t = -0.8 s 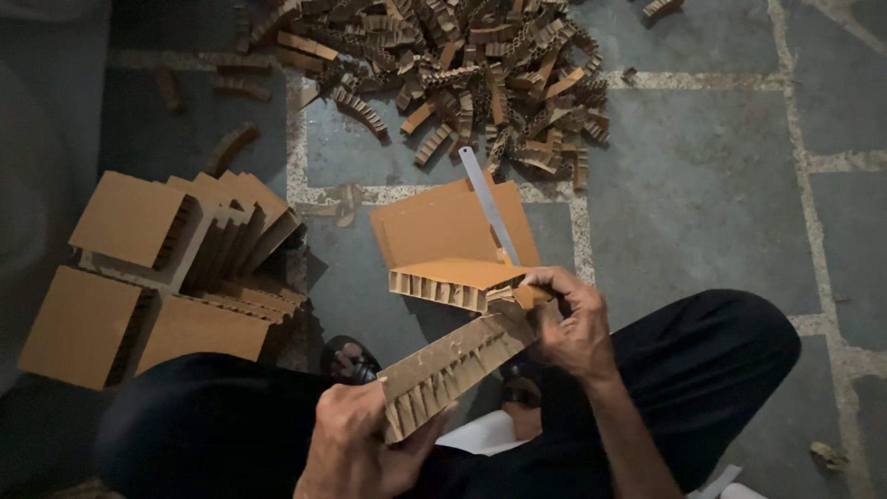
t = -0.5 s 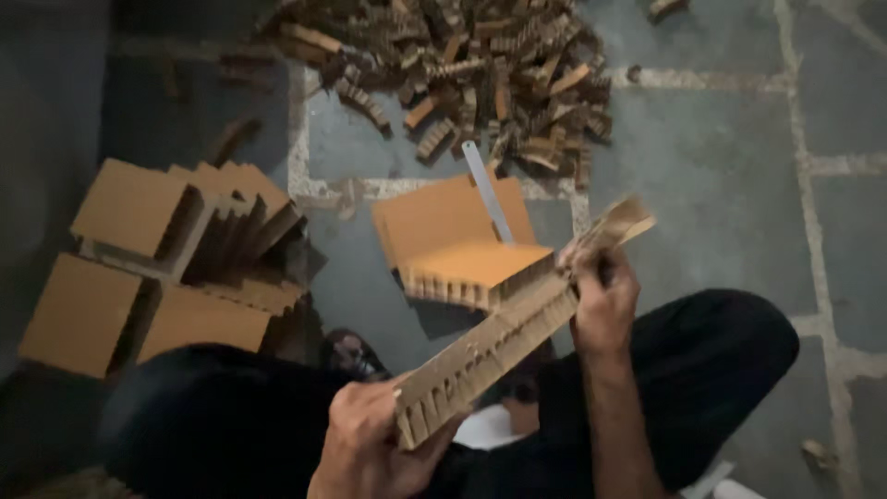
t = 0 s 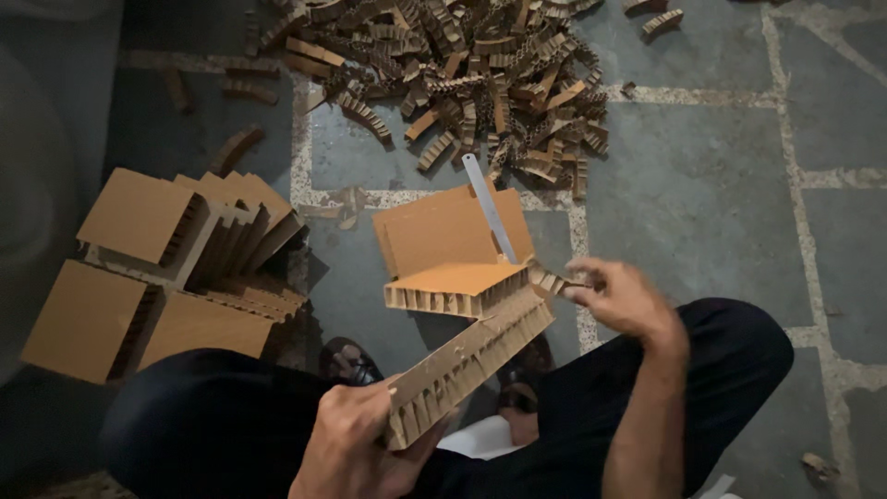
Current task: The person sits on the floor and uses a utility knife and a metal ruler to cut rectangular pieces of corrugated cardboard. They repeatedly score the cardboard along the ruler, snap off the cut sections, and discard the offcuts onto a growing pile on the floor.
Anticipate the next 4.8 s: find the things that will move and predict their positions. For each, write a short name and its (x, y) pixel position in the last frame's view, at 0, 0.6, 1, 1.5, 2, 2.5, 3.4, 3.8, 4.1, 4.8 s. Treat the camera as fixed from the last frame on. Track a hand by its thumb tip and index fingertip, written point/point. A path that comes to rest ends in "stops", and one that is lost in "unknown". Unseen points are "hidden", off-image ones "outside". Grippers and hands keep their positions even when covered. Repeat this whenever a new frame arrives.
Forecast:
notched honeycomb cardboard piece: (464, 340) (478, 350) (473, 329) (486, 311) (467, 318) (456, 326) (434, 292) (395, 230) (118, 158) (159, 309)
narrow cardboard offcut strip: (550, 281) (584, 282) hidden hidden hidden hidden hidden hidden hidden hidden
narrow cardboard offcut strip: hidden hidden hidden (476, 350) (492, 352) (491, 340) (582, 262) (515, 266) (418, 140) (581, 5)
left hand: (445, 422)/(435, 389) (464, 429)/(461, 387) (485, 396)/(463, 340) (467, 358)/(459, 333) (489, 359)/(459, 352) (502, 395)/(478, 365) (449, 356)/(423, 295) (372, 332)/(284, 208) (77, 231)/outside (126, 277)/(58, 243)
right hand: (571, 294)/(569, 268) (572, 255)/(562, 246) (486, 384)/(479, 327) (536, 317)/(535, 278) (532, 313)/(555, 271) (496, 360)/(487, 322) (575, 269)/(568, 262) (531, 242)/(500, 229) (440, 184)/(405, 159) (259, 369)/(282, 363)

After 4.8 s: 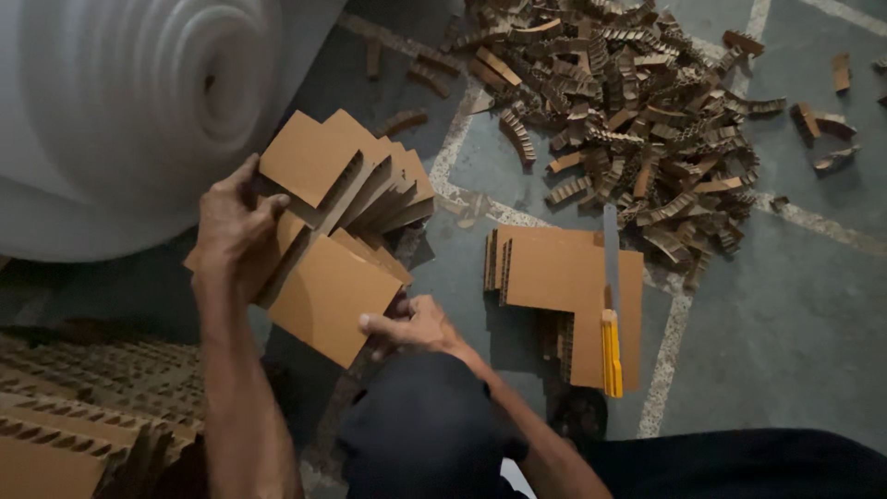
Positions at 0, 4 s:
notched honeycomb cardboard piece: (305, 236) (315, 252)
stack of cut cardboard pieces: (363, 215) (371, 270)
right hand: (366, 320)/(377, 323) (404, 265)/(392, 261)

